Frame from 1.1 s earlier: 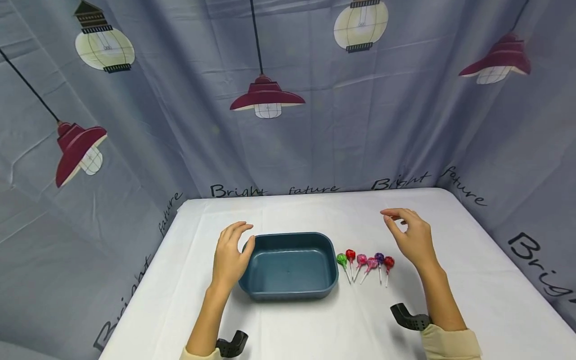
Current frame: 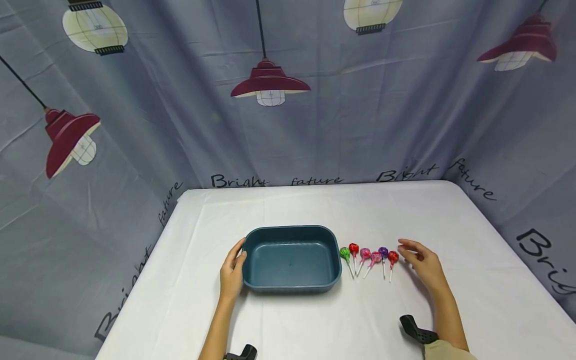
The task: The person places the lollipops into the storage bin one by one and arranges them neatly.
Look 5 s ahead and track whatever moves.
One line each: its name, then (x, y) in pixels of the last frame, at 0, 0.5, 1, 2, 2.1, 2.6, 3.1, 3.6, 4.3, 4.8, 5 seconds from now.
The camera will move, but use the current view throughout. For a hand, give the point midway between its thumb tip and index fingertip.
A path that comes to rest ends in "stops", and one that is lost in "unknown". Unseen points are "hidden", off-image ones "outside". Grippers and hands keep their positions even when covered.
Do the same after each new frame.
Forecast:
red-orange lollipop: (392, 260) (392, 260) (393, 259) (393, 257) (389, 255) (356, 234) (311, 224) (277, 231) (263, 251) (262, 256) (263, 257)
right hand: (407, 245) (399, 251) (398, 254) (399, 250) (395, 249) (363, 230) (318, 219) (283, 228) (268, 247) (268, 254) (268, 254)

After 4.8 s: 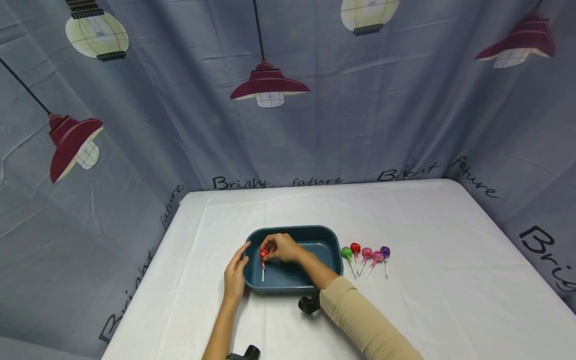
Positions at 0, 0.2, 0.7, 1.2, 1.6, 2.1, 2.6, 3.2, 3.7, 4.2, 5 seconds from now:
purple lollipop: (385, 255) (385, 255) (385, 255) (385, 255) (385, 255) (385, 255) (385, 255) (385, 255) (385, 254) (389, 257) (370, 239)
right hand: (269, 255) (270, 255) (270, 254) (275, 253) (279, 247) (329, 223) (385, 227) (394, 244) (391, 249) (394, 252) (377, 234)

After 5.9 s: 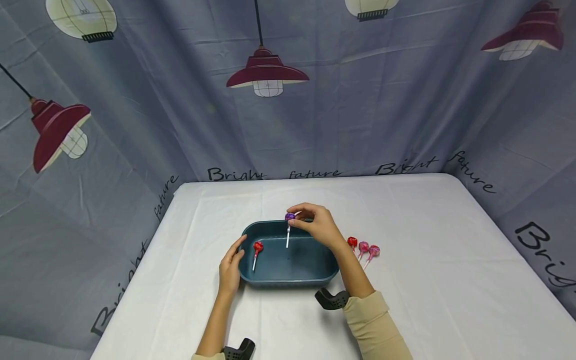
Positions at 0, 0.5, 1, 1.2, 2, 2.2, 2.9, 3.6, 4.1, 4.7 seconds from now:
purple lollipop: (290, 221) (275, 233) (269, 247) stops
right hand: (296, 217) (281, 230) (276, 243) (274, 245) (273, 247) (273, 246) (278, 241) (315, 233) (387, 228) (383, 245)

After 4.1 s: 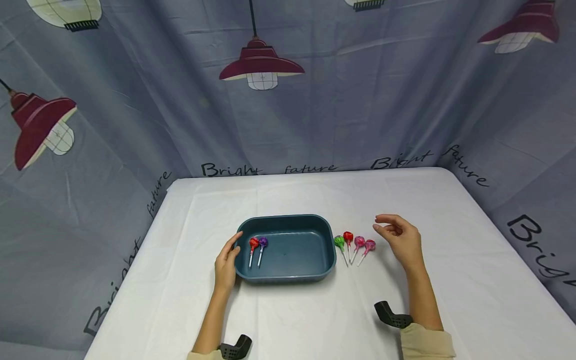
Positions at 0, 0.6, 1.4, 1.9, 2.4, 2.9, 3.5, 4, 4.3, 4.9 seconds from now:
pink lollipop with red top: (369, 248) (369, 248) (370, 249) (372, 252) (356, 240) (331, 225) (291, 226) (277, 236) (275, 240) (274, 245)
right hand: (383, 222) (379, 240) (378, 244) (379, 247) (364, 236) (339, 221) (298, 222) (282, 232) (281, 235) (281, 241)

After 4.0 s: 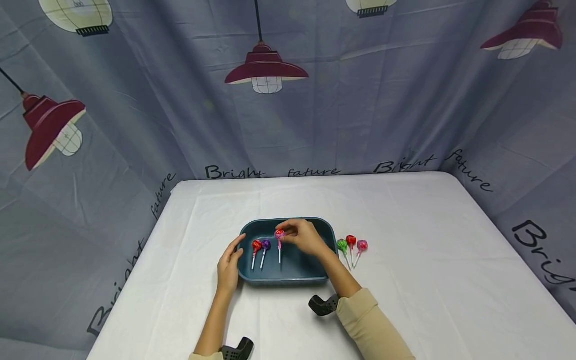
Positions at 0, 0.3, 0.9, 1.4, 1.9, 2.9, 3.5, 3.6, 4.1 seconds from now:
right hand: (285, 234) (284, 238) (284, 243) (284, 242) (293, 239) (370, 226) (374, 238) (372, 240) (369, 244)

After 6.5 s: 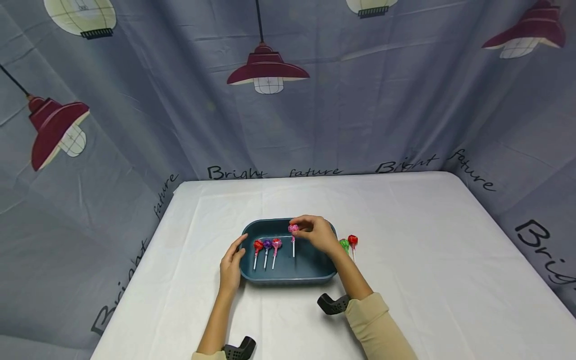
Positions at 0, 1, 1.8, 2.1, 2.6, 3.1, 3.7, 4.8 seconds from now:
pink lollipop: (293, 233) (290, 245) stops
red lollipop: (353, 243) (353, 243) (353, 243) (353, 243) (353, 243) (353, 243) (353, 243) (367, 241)
right hand: (298, 228) (295, 240) (295, 238) (296, 234) (323, 221) (356, 223) (359, 238) (374, 237)

